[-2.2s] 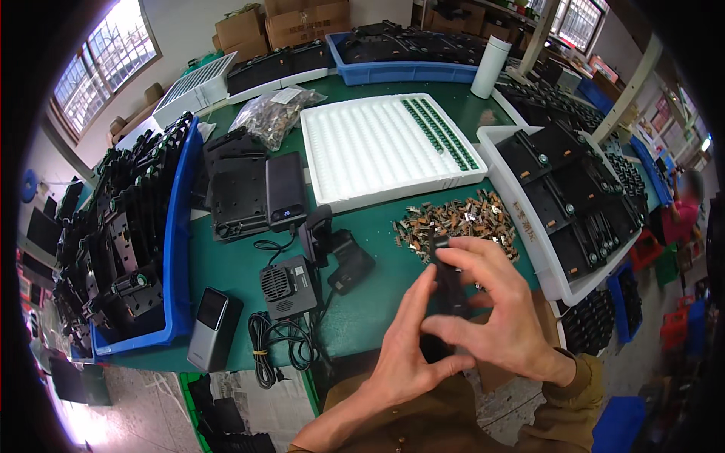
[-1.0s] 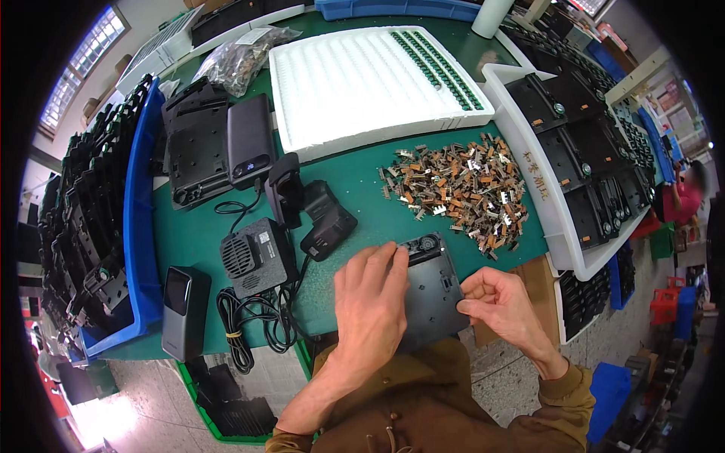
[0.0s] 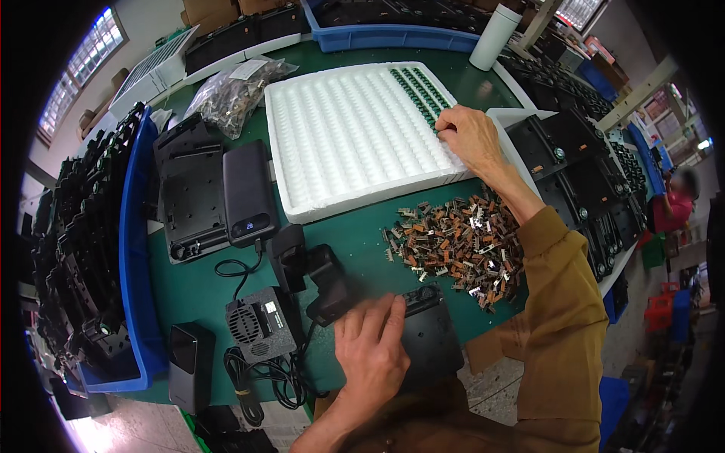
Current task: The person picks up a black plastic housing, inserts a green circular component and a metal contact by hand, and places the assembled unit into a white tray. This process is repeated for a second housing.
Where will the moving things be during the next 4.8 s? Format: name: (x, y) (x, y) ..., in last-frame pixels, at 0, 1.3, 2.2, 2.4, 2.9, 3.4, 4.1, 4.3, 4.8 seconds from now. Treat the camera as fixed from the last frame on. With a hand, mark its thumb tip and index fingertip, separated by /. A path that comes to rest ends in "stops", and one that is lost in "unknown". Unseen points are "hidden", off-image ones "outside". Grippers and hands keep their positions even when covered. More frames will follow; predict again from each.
small orange metal contact: hidden hidden hidden hidden hidden hidden (489, 310) (488, 316) (466, 338)
right hand: (442, 134)/(439, 126) (441, 287)/(436, 276) (442, 297)/(439, 283) (442, 295)/(434, 283) (445, 295)/(437, 282) (444, 295)/(439, 282) (493, 317)/(498, 310) (495, 319)/(499, 315) (476, 340)/(471, 332)

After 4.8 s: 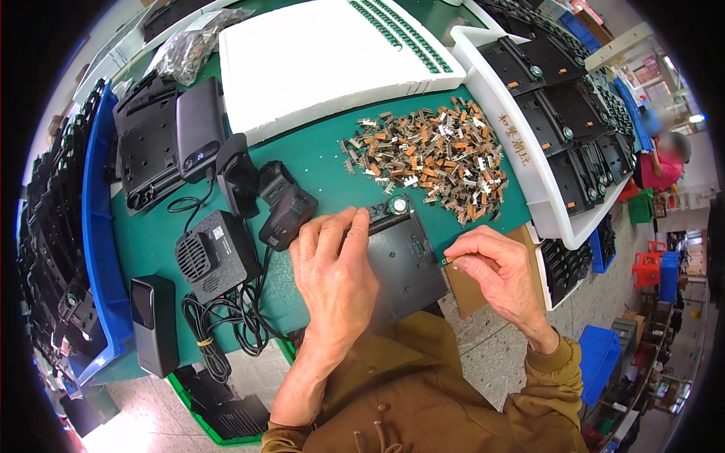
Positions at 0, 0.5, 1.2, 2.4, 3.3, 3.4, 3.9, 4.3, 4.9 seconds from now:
black plastic housing: (395, 265) (395, 264) (395, 263) (394, 262) (395, 264) (395, 264) (391, 267) (407, 275) (619, 186)
green circular component: (399, 205) (398, 205) (397, 205) (393, 206) (395, 205) (397, 204) (395, 207) (422, 213) (645, 191)
small orange metal contact: (446, 262) (426, 253) (428, 254) (426, 246) (419, 246) (420, 246) (416, 249) (436, 256) (635, 207)
left hand: (356, 243)/(362, 214) (357, 243)/(363, 213) (358, 244)/(365, 215) (363, 246)/(368, 213) (359, 244)/(365, 214) (358, 243)/(365, 213) (355, 245)/(361, 217) (362, 243)/(368, 214) (356, 250)/(348, 221)
right hand: (458, 264)/(451, 254) (437, 261)/(430, 249) (439, 259)/(421, 239) (437, 255)/(427, 240) (488, 282)/(483, 270) (458, 270)/(442, 247) (451, 276)/(452, 262) (460, 293)/(455, 273) (627, 227)/(626, 220)

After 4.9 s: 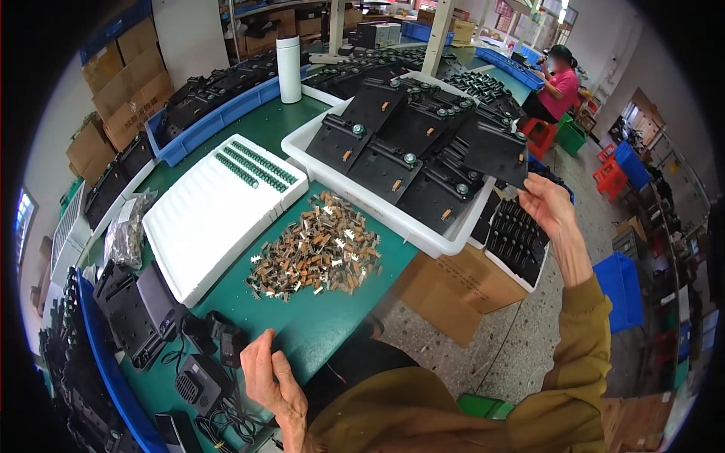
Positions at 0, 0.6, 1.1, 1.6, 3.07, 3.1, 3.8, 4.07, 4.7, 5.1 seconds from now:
black plastic housing: (494, 154) (486, 135) (481, 134) (470, 135) hidden hidden hidden hidden hidden hidden
green circular component: (520, 136) (509, 121) (503, 124) (498, 128) hidden hidden hidden hidden hidden hidden
small orange metal contact: (521, 157) (506, 141) (499, 140) hidden hidden hidden hidden hidden hidden hidden
black plastic housing: (129, 323) (129, 323) (129, 323) (129, 323) (137, 324) (137, 323) (169, 276) (325, 345) (329, 360) (323, 352)
left hand: (278, 350)/(267, 333) (280, 351)/(271, 335) (280, 351)/(271, 336) (280, 353)/(273, 337) (336, 341)/(317, 312) (337, 341)/(317, 312) (313, 342)/(300, 319) (276, 342)/(265, 323) (309, 342)/(290, 327) (310, 343)/(296, 325)
right hand: (524, 181)/(523, 174) (502, 157)/(502, 153) (498, 154)/(498, 151) (488, 151)/(491, 150) (163, 357)/(138, 350) (162, 356)/(139, 351) (109, 213)/(126, 230) (287, 275)/(308, 278) (306, 304)/(314, 316) (270, 169)/(263, 166)

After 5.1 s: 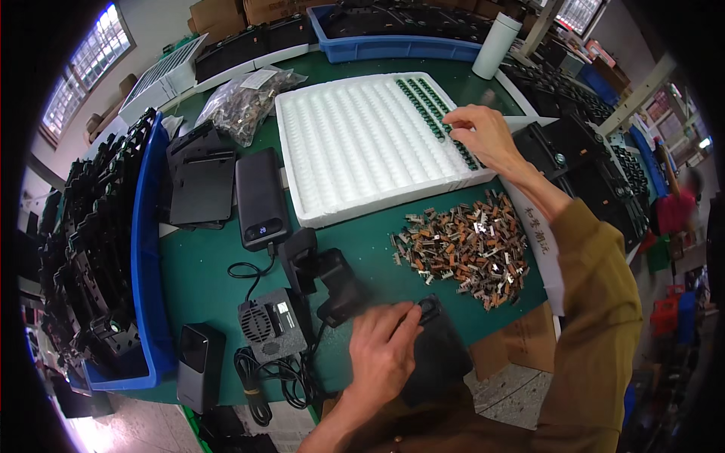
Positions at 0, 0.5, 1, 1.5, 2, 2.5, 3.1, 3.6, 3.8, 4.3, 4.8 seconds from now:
green circular component: hidden (441, 127) (437, 304) (422, 306) stops
right hand: (453, 135)/(445, 126) (445, 127)/(444, 122) (442, 306)/(433, 292) (429, 318)/(426, 300) (430, 317)/(427, 303) (431, 311)/(425, 303) (500, 294)/(497, 278) (487, 318)/(484, 304) (492, 318)/(492, 304) (482, 319)/(489, 306) (490, 319)/(488, 306)

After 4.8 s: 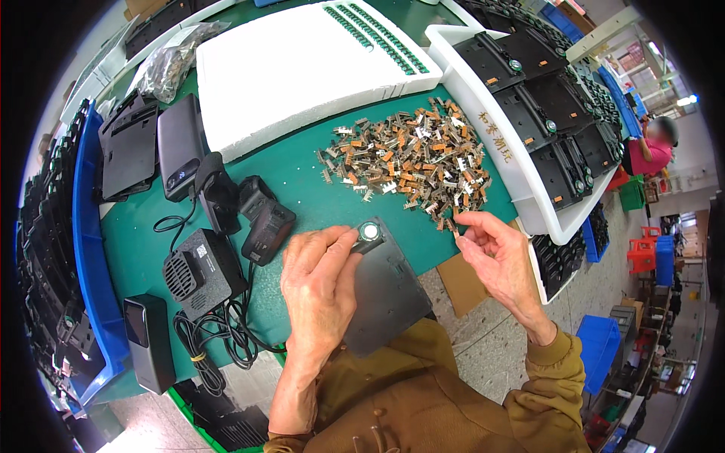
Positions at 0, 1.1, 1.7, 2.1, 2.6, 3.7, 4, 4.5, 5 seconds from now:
green circular component: (370, 231) (371, 231) (370, 231) (374, 230) (374, 230) (376, 230) (378, 230) (375, 231) (391, 224)
small orange metal contact: (457, 234) (437, 249) stops
small orange metal contact: hidden hidden (450, 239) (417, 251) (404, 262) (403, 266) (404, 267) (398, 273) (414, 272)
left hand: (351, 257)/(351, 236) (354, 261)/(352, 237) (352, 257)/(352, 236) (355, 257)/(355, 235) (357, 258)/(357, 234) (363, 257)/(361, 234) (364, 262)/(361, 234) (357, 264)/(356, 232) (355, 266)/(338, 222)
right hand: (459, 242)/(455, 227) (454, 240)/(446, 229) (458, 240)/(448, 233) (425, 251)/(412, 248) (413, 271)/(402, 253) (415, 280)/(410, 268) (414, 277)/(412, 270) (426, 282)/(428, 261) (431, 293)/(424, 282)

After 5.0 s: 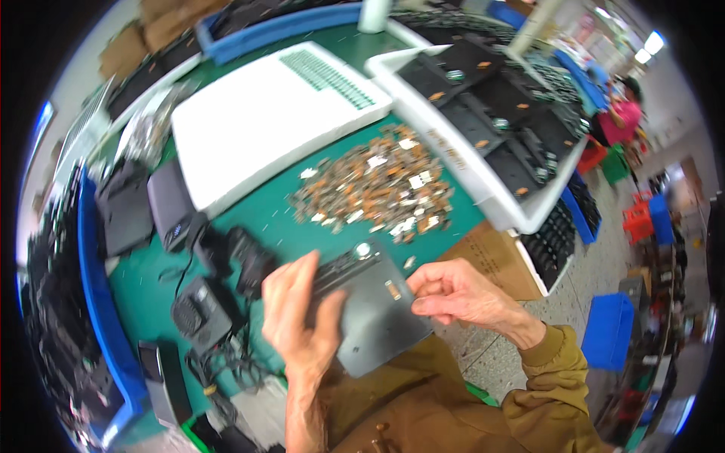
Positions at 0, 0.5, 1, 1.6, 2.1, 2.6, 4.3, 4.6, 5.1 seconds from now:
black plastic housing: (368, 309) (554, 160) (556, 136) (552, 134) hidden hidden hidden hidden hidden
green circular component: (362, 250) (582, 143) (583, 133) (575, 134) hidden hidden hidden hidden hidden
small orange metal contact: (392, 290) (575, 170) (573, 150) (563, 149) hidden hidden hidden hidden hidden
black plastic housing: (125, 215) (125, 215) (125, 215) (125, 215) (125, 215) (125, 215) (377, 252) (341, 281) (303, 298)
left hand: (336, 293)/(312, 257) (331, 296)/(295, 264) (330, 296)/(298, 263) (332, 299)/(301, 268) (358, 298)/(336, 266) (372, 289)/(353, 260) (299, 297)/(281, 265) (353, 303)/(294, 267) (318, 315)/(251, 275)
right hand: (410, 306)/(404, 298) (574, 185)/(575, 185) (568, 158)/(571, 161) (562, 158)/(561, 161) (580, 164)/(578, 160) (265, 172)/(244, 147) (370, 243)/(372, 179) (324, 295)/(322, 233) (370, 306)/(364, 257)

